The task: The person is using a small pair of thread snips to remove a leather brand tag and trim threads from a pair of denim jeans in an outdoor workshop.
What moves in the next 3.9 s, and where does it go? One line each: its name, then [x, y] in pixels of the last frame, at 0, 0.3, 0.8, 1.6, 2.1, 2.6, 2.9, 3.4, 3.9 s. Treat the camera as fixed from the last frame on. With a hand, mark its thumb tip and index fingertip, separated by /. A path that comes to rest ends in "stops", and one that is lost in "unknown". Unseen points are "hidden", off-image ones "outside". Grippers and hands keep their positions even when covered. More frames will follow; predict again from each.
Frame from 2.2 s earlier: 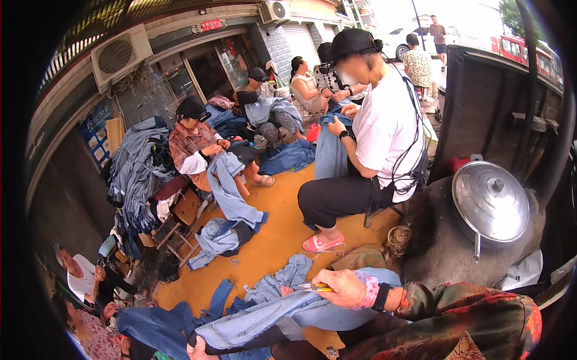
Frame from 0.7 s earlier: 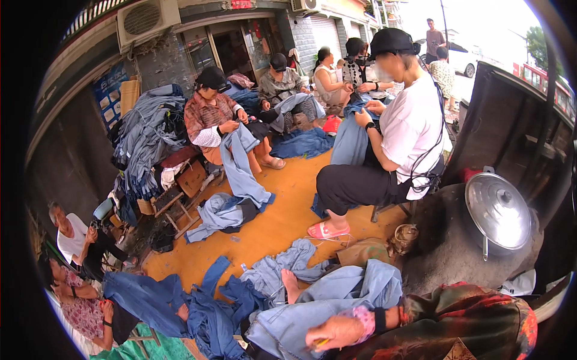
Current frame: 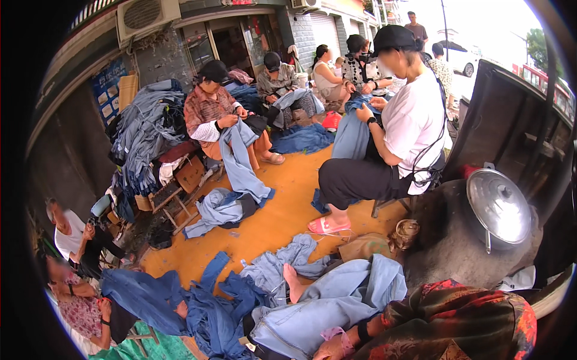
yellow thread snips: hidden hidden hidden hidden hidden hidden hidden [324, 332] [303, 342]
light blue jeans with black waistband and tag: hidden [320, 309] [320, 311] [324, 308] [332, 304] [339, 304] [321, 319] [305, 338] [296, 335]

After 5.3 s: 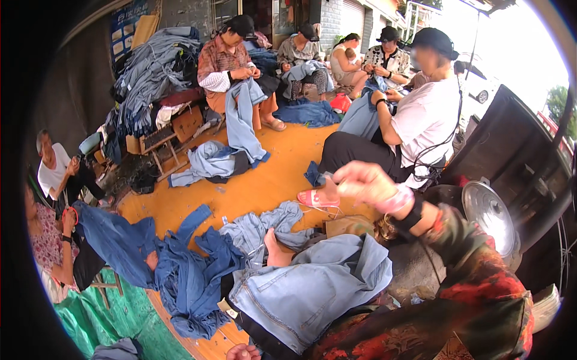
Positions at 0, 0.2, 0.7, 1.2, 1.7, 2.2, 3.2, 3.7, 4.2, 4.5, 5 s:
yellow thread snips: [330, 178] [278, 256] [275, 286] [259, 325] [265, 315] [272, 322] [270, 320] [266, 323] [265, 322] [269, 327] [269, 317]
light blue jeans with black waistband and tag: [307, 290] [305, 293] [305, 303] [308, 282] [282, 295] [272, 297] stops
left hand: [246, 353]/[246, 346] [249, 337]/[250, 334] outside/[256, 359] outside [253, 338]/[255, 334] [257, 341]/[255, 330] stops
right hand: [341, 189]/[338, 182] [278, 266]/[278, 257] [279, 294]/[278, 285] [261, 328]/[260, 318] [264, 325]/[265, 316] [273, 332]/[266, 320] [276, 327]/[268, 314] [273, 331]/[266, 319] [269, 329]/[264, 319] [272, 335]/[264, 324] [267, 326]/[270, 322]

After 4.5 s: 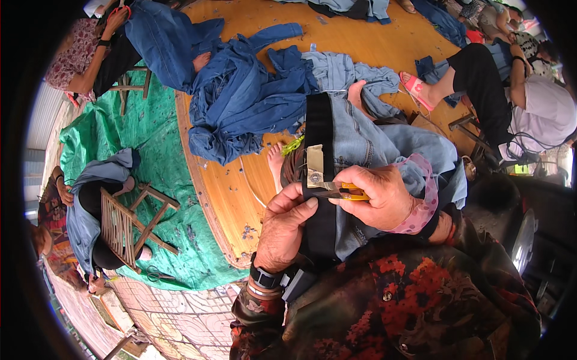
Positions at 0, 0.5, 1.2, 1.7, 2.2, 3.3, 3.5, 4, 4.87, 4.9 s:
yellow thread snips: [343, 191] [358, 177] [331, 171] [346, 152] [360, 165] [340, 181] [345, 185] [353, 183] stops
light blue jeans with black waistband and tag: [370, 153] [369, 150] [382, 145] [387, 149] [389, 149] [412, 160] [398, 156] [384, 151] stops
left hand: [314, 202]/[316, 186] [314, 203]/[314, 187] [319, 204]/[319, 192] [310, 173]/[316, 171] [327, 187]/[327, 169] [312, 188]/[317, 184] [319, 188]/[321, 176] [332, 187]/[331, 173] stops
right hand: [337, 202]/[341, 183] [348, 188]/[352, 185] [323, 179]/[325, 142] [336, 168]/[334, 161] [347, 186]/[349, 178] [340, 197]/[346, 175] [350, 196]/[359, 177] [354, 195]/[359, 173] stops

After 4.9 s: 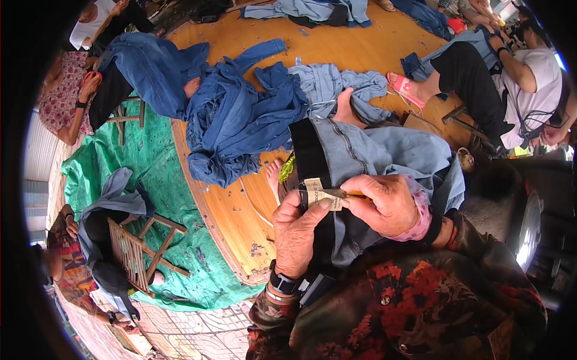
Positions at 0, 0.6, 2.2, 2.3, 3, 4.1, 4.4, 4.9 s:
yellow thread snips: [343, 193] [338, 190] [337, 184] [334, 187] [363, 165] [335, 189] [333, 190] [340, 174]
light blue jeans with black waistband and tag: [370, 160] [367, 158] [372, 149] [371, 150] [348, 163] [368, 155] [366, 155] [354, 157]
left hand: [327, 203]/[325, 192] [330, 205]/[322, 185] [335, 209]/[328, 185] [335, 209]/[328, 185] [335, 208]/[331, 190] [327, 221]/[320, 194] [326, 221]/[317, 194] [319, 219]/[312, 190]
right hand: [348, 203]/[349, 189] [342, 202]/[343, 183] [333, 195]/[335, 174] [331, 196]/[332, 175] [348, 184]/[349, 184] [335, 201]/[340, 182] [332, 201]/[340, 184] [348, 179]/[349, 174]

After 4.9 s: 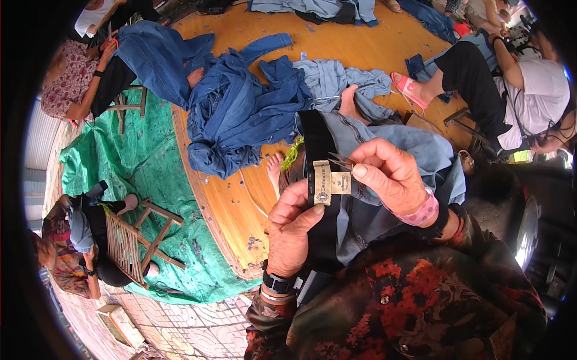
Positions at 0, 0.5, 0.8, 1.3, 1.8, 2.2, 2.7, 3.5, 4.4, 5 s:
yellow thread snips: [347, 164] [363, 178] [372, 185] [442, 154] [421, 185] [404, 183] [454, 203] [371, 228] [372, 213] [368, 212]
light blue jeans with black waistband and tag: [361, 148] [361, 150] [370, 155] [369, 178] [371, 180] [374, 178] [386, 188] [356, 176] [367, 174] [368, 173]
left hand: [323, 209]/[317, 179] [317, 214]/[308, 178] [314, 213]/[308, 176] [291, 220]/[283, 189] [286, 218]/[284, 181] [307, 179]/[306, 167] [252, 162]/[246, 138] [288, 241]/[280, 214] [332, 236]/[312, 202] [339, 242]/[318, 207]
right hand: [356, 169]/[356, 164] [357, 192]/[359, 175] [361, 199]/[366, 181] [431, 155]/[431, 155] [412, 191]/[415, 178] [399, 190]/[405, 185] [442, 200]/[447, 196] [371, 229]/[357, 221] [367, 228]/[376, 205] [365, 227]/[375, 206]

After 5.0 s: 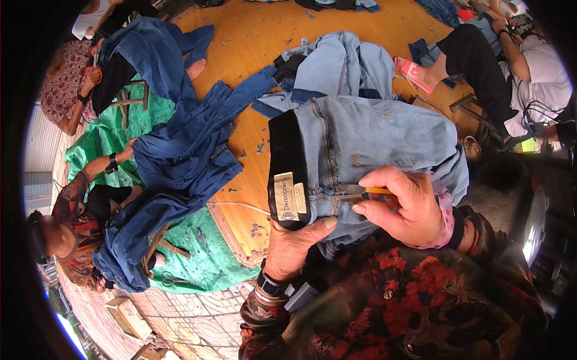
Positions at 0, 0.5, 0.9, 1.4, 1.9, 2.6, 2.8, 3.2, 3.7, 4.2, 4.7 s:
yellow thread snips: [363, 193] [367, 196] [363, 199] [361, 198] [365, 192] [368, 208] [361, 213] [368, 212] [354, 209] [368, 182] [371, 178]
left hand: [335, 225]/[313, 189] [335, 225]/[311, 190] [335, 228]/[313, 194] [334, 225]/[313, 193] [336, 227]/[313, 191] [333, 229]/[311, 188] [331, 229]/[307, 187] [329, 230]/[305, 186] [334, 225]/[322, 196] [339, 213]/[324, 173] [329, 205]/[311, 170]
right hand: [361, 209]/[371, 186] [364, 207]/[372, 188] [363, 211]/[373, 192] [363, 209]/[373, 190] [363, 209]/[371, 189] [368, 219]/[376, 203] [365, 224]/[371, 205] [367, 223]/[374, 204] [357, 219]/[365, 202] [381, 190]/[383, 178] [384, 183]/[382, 174]

